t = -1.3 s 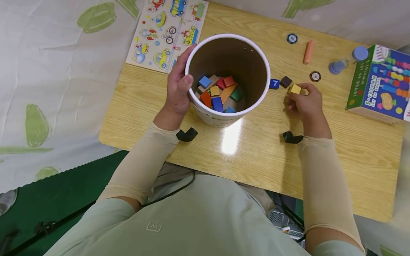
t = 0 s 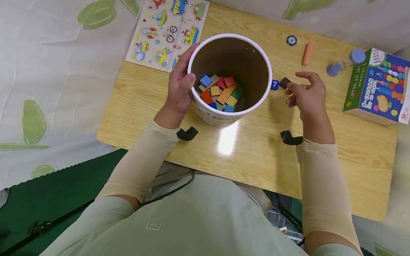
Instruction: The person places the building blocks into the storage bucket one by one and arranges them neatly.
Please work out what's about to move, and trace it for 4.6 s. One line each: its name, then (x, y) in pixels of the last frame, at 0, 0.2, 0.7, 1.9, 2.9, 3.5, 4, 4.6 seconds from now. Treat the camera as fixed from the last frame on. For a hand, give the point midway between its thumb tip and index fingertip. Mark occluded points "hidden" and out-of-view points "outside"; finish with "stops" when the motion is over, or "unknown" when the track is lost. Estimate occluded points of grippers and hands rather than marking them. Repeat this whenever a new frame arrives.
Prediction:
black letter K cube: (285, 83) (285, 83) (285, 84) (221, 92) stops
blue number 7 cube: (275, 85) (275, 85) (275, 85) hidden (273, 85) (272, 93) (293, 69) (214, 104)
right hand: (285, 80) (282, 85) (278, 87) (269, 77) (266, 87) (266, 95) (285, 74) (276, 93)

